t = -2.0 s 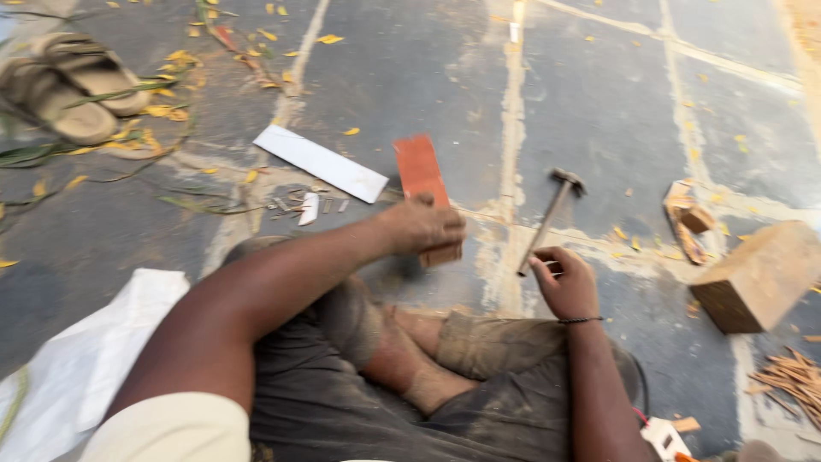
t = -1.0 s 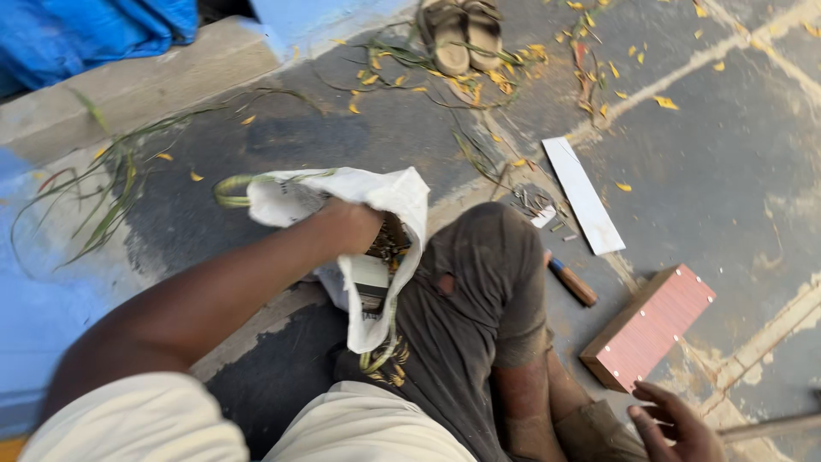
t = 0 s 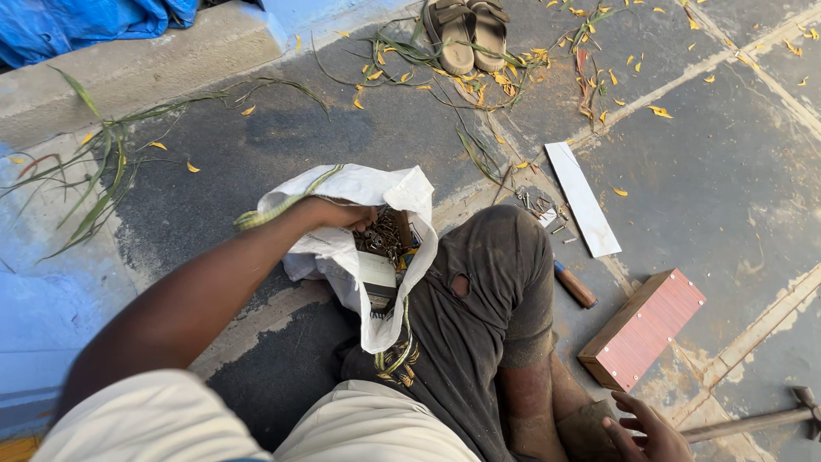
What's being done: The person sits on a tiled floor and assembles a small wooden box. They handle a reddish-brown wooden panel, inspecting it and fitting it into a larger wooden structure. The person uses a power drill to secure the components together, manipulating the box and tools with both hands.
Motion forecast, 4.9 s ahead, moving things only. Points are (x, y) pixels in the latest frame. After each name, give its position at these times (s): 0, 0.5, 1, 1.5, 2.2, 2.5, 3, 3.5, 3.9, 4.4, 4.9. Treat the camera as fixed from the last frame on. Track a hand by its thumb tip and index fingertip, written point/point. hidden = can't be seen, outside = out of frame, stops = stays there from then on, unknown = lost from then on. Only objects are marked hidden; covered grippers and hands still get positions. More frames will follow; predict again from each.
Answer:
orange corded power drill: hidden hidden hidden hidden outside outside outside outside outside (642, 393) (643, 400)
long flat-tipped spade drill bit: hidden (432, 278) (692, 383) (660, 370) hidden hidden hidden (626, 416) hidden hidden hidden
short metal screwdriver bit: hidden hidden hidden hidden hidden hidden outside outside outside (662, 351) (654, 359)
left hand: (368, 218)/(369, 220) (402, 287)/(426, 278) (650, 382)/(657, 389) (643, 371)/(642, 378) (684, 372)/(679, 373) (683, 372)/(676, 379) (701, 422)/(698, 429) (624, 400)/(616, 397) outside (695, 395)/(676, 385) (698, 402)/(678, 392)
right hand: (604, 418)/(618, 395) (598, 427)/(612, 400) (648, 458)/(667, 439) outside/(687, 449) outside outside outside outside outside (603, 423)/(633, 414) (606, 427)/(635, 416)

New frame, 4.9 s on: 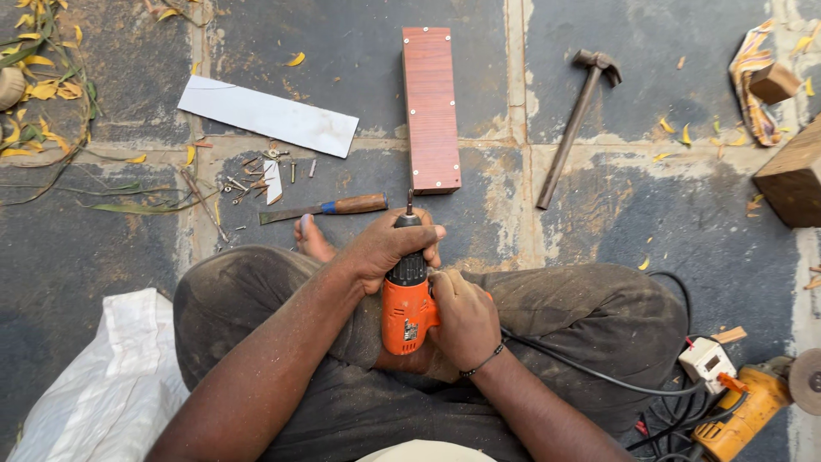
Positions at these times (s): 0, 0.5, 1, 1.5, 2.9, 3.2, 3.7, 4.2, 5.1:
orange corded power drill: (408, 302) (407, 299) (408, 329) (413, 349) (412, 320) (410, 325) (412, 321) stops
long flat-tipped spade drill bit: hidden hidden (431, 250) hidden (400, 177) (396, 191) (390, 176) (379, 177) (380, 180)
short metal screwdriver bit: (409, 201) (404, 197) (442, 225) (486, 259) stops
left hand: (441, 231)/(427, 240) (439, 228)/(424, 234) (394, 162)/(402, 181) (431, 239)/(425, 228) (401, 202)/(415, 195) (392, 174)/(401, 214) (401, 181)/(402, 208) (399, 184)/(398, 214) (402, 184)/(400, 215)
right hand: (437, 313)/(435, 286) (436, 312)/(436, 290) (441, 327)/(434, 304) (439, 351)/(443, 312) (450, 334)/(433, 282) (449, 331)/(429, 281) (450, 327)/(439, 299) (453, 324)/(438, 289) (454, 328)/(444, 300)

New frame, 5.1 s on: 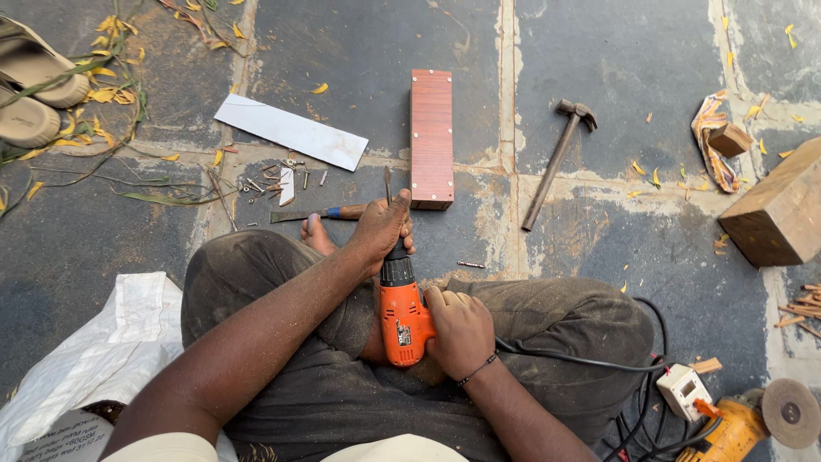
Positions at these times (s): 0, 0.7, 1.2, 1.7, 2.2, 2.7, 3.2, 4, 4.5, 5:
small wooden box with reddish-brown panel: (431, 139) (425, 113) (377, 134) (389, 125) (393, 124) stops
orange corded power drill: (403, 309) (534, 247) (492, 276) (454, 304) (477, 307) (449, 305) (451, 298) (451, 297) (448, 296) (446, 293)
long flat-tipped spade drill bit: (387, 186) (536, 123) (449, 144) (410, 188) (438, 176) (410, 191) (415, 190) stops
left hand: (406, 191)/(401, 219) (458, 179)/(420, 123) (366, 119)/(395, 130) (389, 125)/(379, 115) (389, 122)/(399, 134) (395, 121)/(379, 109) (383, 118)/(375, 108) (386, 118)/(372, 110) stops
right hand: (437, 329)/(431, 300) (499, 276)/(524, 258) (471, 309)/(488, 282) (448, 328)/(464, 284) (453, 329)/(464, 308) (431, 313)/(457, 274) (432, 312)/(461, 270) (432, 314)/(462, 268) (433, 313)/(461, 269) (432, 310)/(453, 272)

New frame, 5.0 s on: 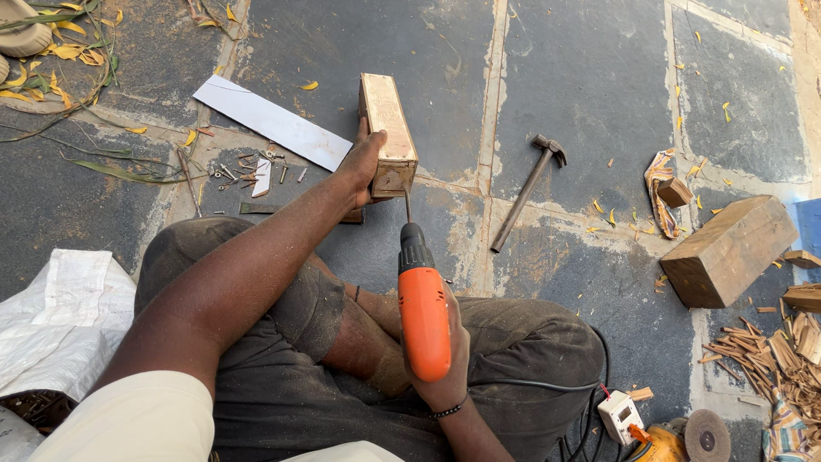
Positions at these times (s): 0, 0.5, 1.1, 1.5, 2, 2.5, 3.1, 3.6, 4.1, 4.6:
orange corded power drill: (423, 308) (433, 303) (437, 302) (438, 305) (456, 300) (435, 300) (439, 295) stops
long flat-tipped spade drill bit: (408, 201) (407, 200) (408, 200) (410, 201) (424, 190) (409, 195) stops
left hand: (380, 136)/(360, 123) (380, 136)/(361, 123) (383, 137)/(363, 123) (385, 141)/(364, 127) (385, 133)/(380, 136) (387, 130)/(365, 121) stops
right hand: (406, 324)/(434, 288) (409, 320)/(433, 288) (409, 320)/(433, 290) (410, 320)/(437, 291) (426, 323)/(433, 306) (410, 317)/(433, 289) (410, 312)/(430, 290) stops

